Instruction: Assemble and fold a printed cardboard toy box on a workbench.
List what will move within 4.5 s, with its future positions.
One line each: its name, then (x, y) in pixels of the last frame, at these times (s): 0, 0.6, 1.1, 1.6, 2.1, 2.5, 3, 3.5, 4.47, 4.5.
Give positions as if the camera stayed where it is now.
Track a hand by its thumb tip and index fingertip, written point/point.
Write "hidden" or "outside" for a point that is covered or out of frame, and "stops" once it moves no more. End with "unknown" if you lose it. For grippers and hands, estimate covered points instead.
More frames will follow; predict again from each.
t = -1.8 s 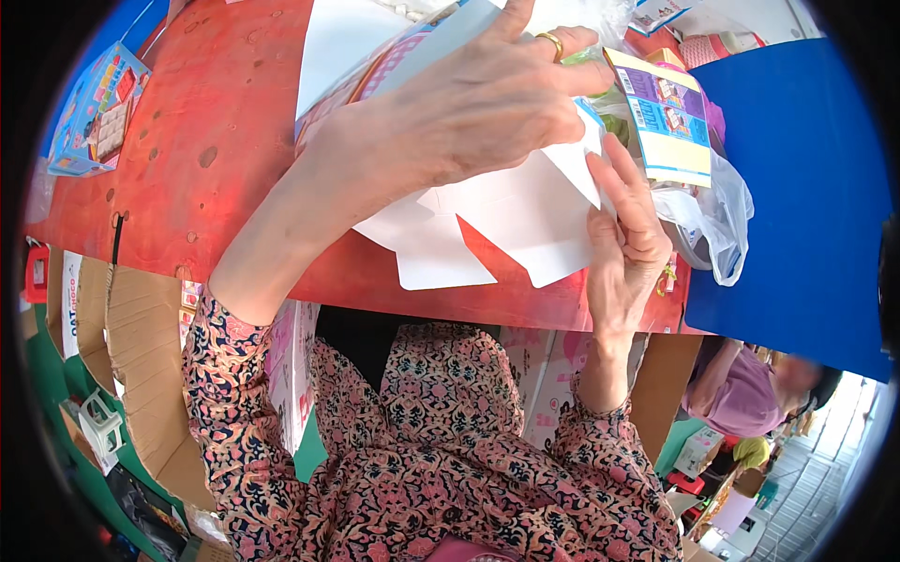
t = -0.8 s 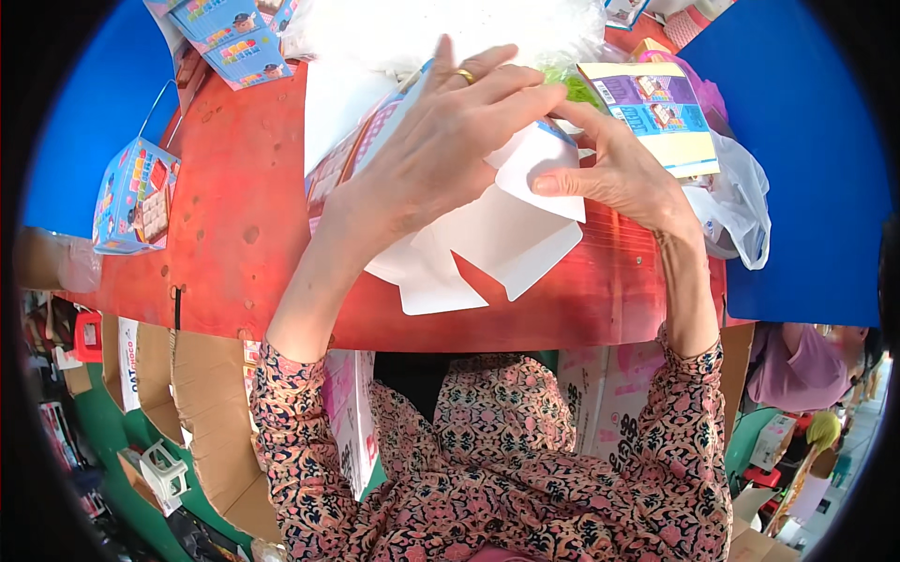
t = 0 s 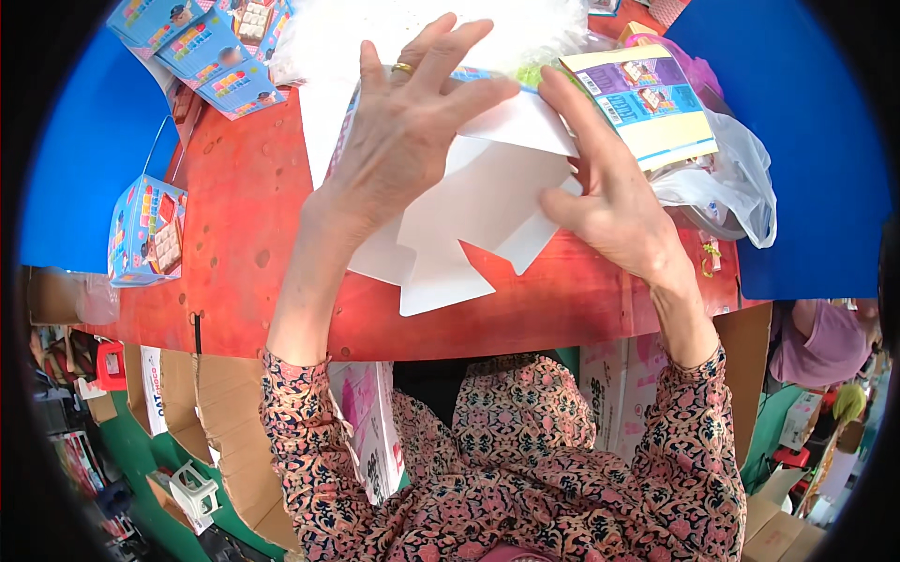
blue printed cardboard box with white flaps: (457, 176) (462, 166) (459, 170) (442, 170) (429, 170) (425, 162) (428, 161) (418, 165) (398, 152) (398, 151)
left hand: (445, 105)/(491, 87) (437, 103)/(485, 106) (441, 125)/(504, 95) (416, 145)/(475, 54) (422, 140)/(420, 85) (425, 106)/(410, 82) (448, 114)/(419, 87) (438, 107)/(401, 75) (385, 215)/(341, 147) (388, 213)/(340, 146)
right hand: (547, 190)/(545, 81) (527, 157)/(528, 112) (512, 184)/(498, 98) (500, 185)/(502, 85) (499, 186)/(496, 88) (488, 175)/(484, 92) (490, 153)/(494, 95) (507, 200)/(500, 178) (479, 153)/(511, 150) (478, 149)/(512, 148)

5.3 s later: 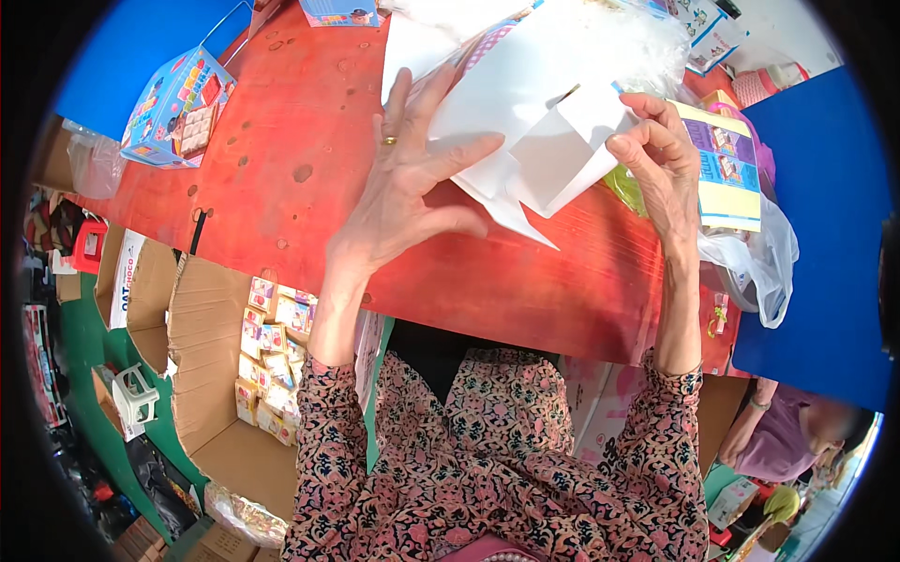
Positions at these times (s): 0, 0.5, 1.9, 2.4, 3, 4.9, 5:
blue printed cardboard box with white flaps: (517, 110) (524, 106) (520, 112) (518, 112) (527, 122) (557, 132) (555, 132)
left hand: (483, 215)/(501, 140) (504, 196)/(489, 189) (505, 167)/(482, 176) (525, 170)/(510, 162) (517, 172)/(520, 182) (545, 117)/(511, 53) (545, 117)/(511, 53)
right hand: (607, 144)/(619, 152) (616, 153)/(625, 164) (639, 164)/(636, 170) (583, 173)/(610, 152) (587, 174)/(608, 151) (547, 197)/(575, 161) (547, 197)/(574, 161)

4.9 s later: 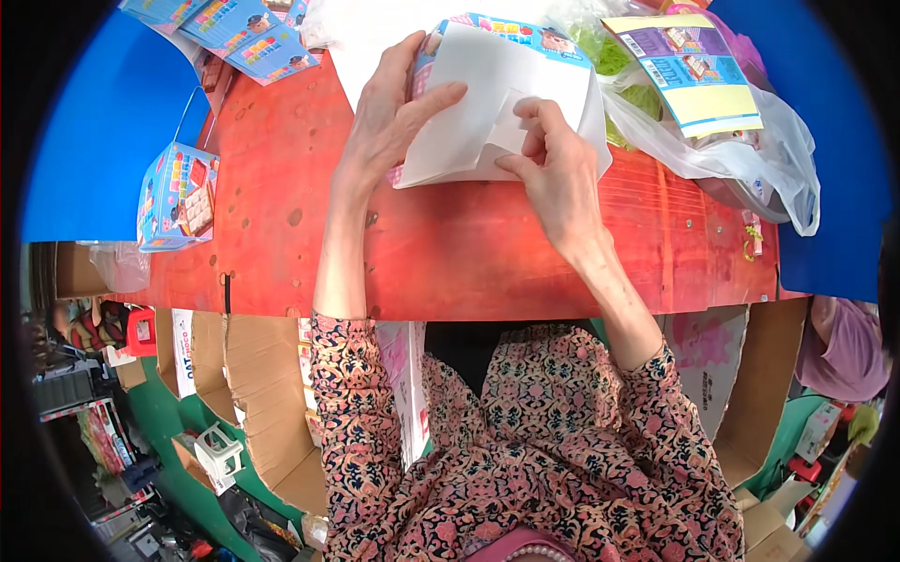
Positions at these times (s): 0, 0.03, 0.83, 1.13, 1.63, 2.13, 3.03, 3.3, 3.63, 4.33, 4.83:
blue printed cardboard box with white flaps: (492, 98) (491, 99) (492, 103) (494, 105) (496, 108) (485, 107) (480, 106) (469, 93) (458, 86) (486, 163) (455, 166)
left hand: (468, 90)/(423, 43) (468, 91)/(422, 43) (495, 91)/(489, 35) (473, 94)/(464, 49) (470, 109)/(461, 61) (476, 96)/(466, 53) (498, 82)/(462, 29) (476, 60)/(450, 22) (474, 39)/(445, 15) (503, 100)/(461, 63) (506, 134)/(449, 69)
right hand: (511, 165)/(522, 120) (512, 165)/(522, 120) (512, 168)/(520, 159) (513, 170)/(520, 157) (502, 159)/(512, 148) (508, 171)/(508, 146) (495, 132)/(485, 133) (491, 125)/(481, 127) (484, 109)/(455, 125) (521, 160)/(494, 179) (480, 184)/(466, 176)

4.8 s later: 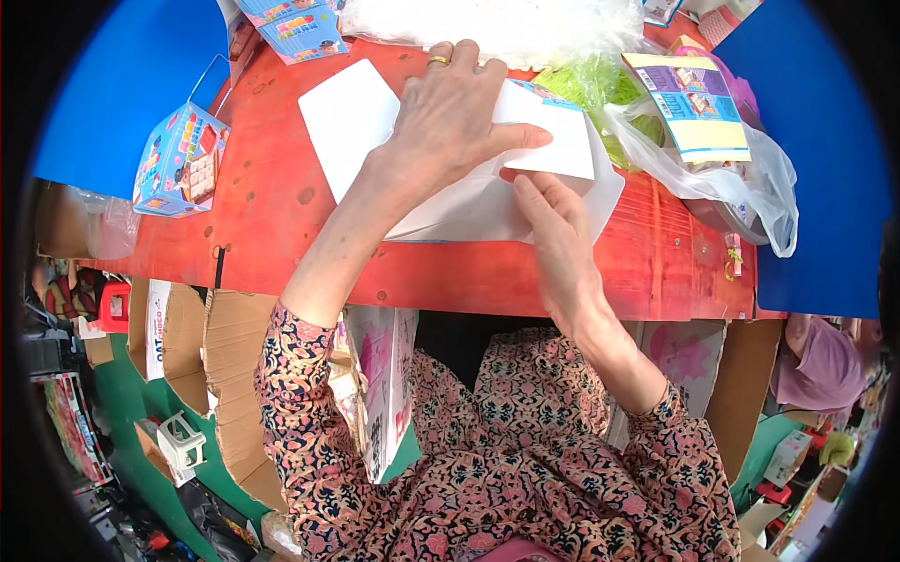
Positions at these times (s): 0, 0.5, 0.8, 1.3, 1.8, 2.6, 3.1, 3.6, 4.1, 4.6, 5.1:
blue printed cardboard box with white flaps: (485, 162) (460, 154) (465, 158) (455, 174) (410, 186) (550, 259) (562, 111) (590, 137) (510, 259) (312, 317) (285, 373)
left hand: (535, 140)/(490, 75) (511, 127)/(472, 61) (509, 138)/(488, 60) (488, 148)/(495, 61) (375, 245)/(274, 185) (670, 93)/outside outside (467, 224)/(407, 66) (360, 364)/(300, 319) (256, 415)/(216, 392) outside/(281, 488)
right hand: (509, 179)/(492, 173) (583, 171)/(578, 145) (524, 160)/(506, 68) (489, 144)/(491, 110) (490, 117)/(471, 108) (666, 157)/(612, 147) (596, 106)/(561, 112) (643, 194)/(588, 189) (537, 230)/(493, 238) (424, 241)/(379, 221) (351, 242)/(337, 247)

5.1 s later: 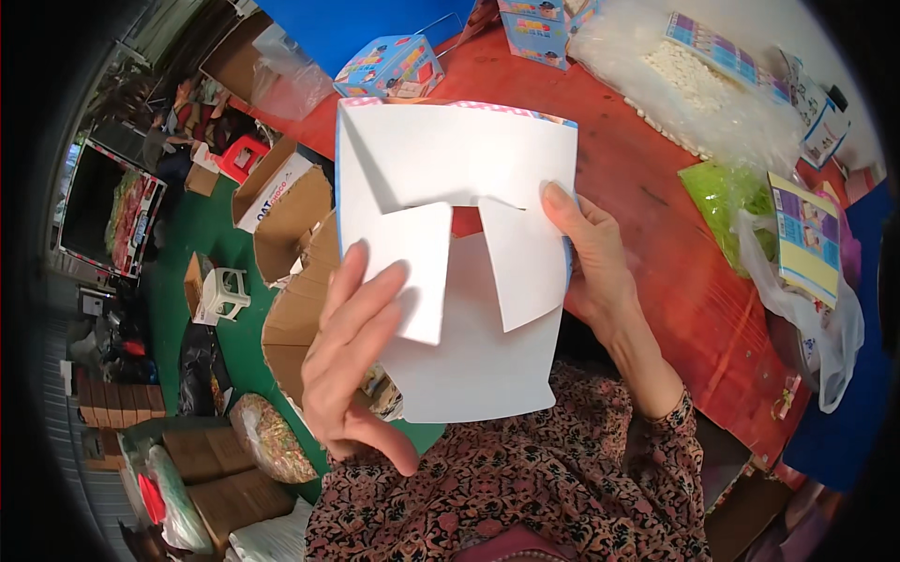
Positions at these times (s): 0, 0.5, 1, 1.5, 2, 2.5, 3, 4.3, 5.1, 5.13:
blue printed cardboard box with white flaps: (457, 232) (459, 241) (456, 246) (465, 259) (469, 264) (471, 266) (477, 263) (469, 265) (472, 255) (471, 252)
left hand: (424, 484)/(396, 297) (413, 344)/(425, 310) (438, 348)/(403, 323) (449, 366)/(423, 329) (467, 376)/(474, 292) (463, 362)/(469, 300) (470, 363)/(469, 301) (449, 331)/(462, 285) (455, 332)/(463, 274) (458, 333)/(462, 273)
right hand: (548, 186)/(521, 194) (545, 191)/(521, 199) (515, 234)/(507, 226) (520, 248)/(515, 231) (524, 255)/(524, 236) (526, 257)/(528, 238) (533, 255)/(535, 238) (527, 260)/(553, 214) (540, 255)/(568, 177) (540, 253)/(561, 172)

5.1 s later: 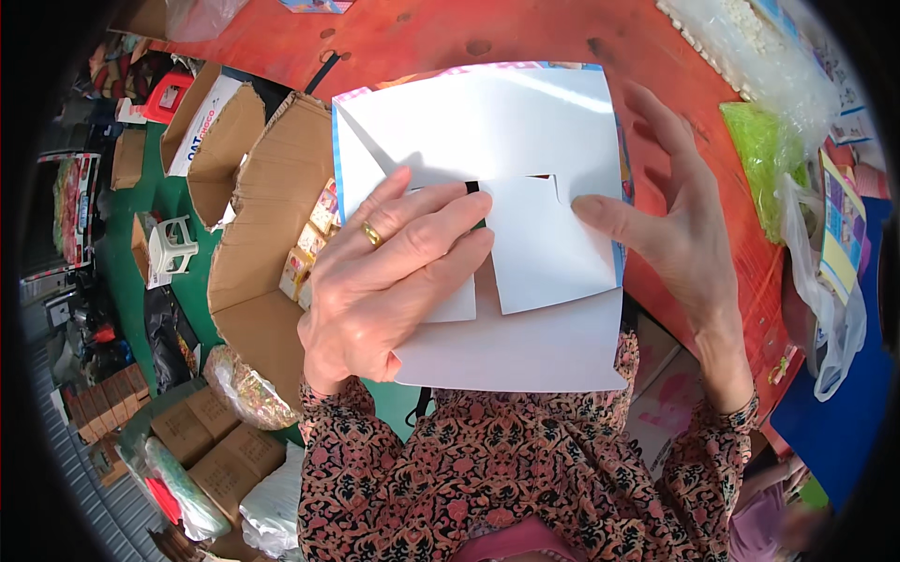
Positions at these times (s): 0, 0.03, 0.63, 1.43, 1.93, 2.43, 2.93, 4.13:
blue printed cardboard box with white flaps: (481, 204) (480, 199) (461, 178) (467, 188) (470, 209) (474, 203) (497, 196) (507, 192)
left hand: (469, 348)/(464, 233) (473, 348)/(463, 232) (479, 335)/(447, 206) (489, 338)/(454, 206) (415, 261)/(355, 107) (456, 207)/(388, 85) (465, 182)/(418, 68) (483, 174)/(489, 75)
right hand: (587, 206)/(629, 90) (588, 203)/(621, 81) (513, 132)/(522, 58) (546, 245)/(527, 63) (543, 259)/(529, 84) (534, 263)/(522, 90) (555, 325)/(546, 170) (601, 299)/(573, 239)

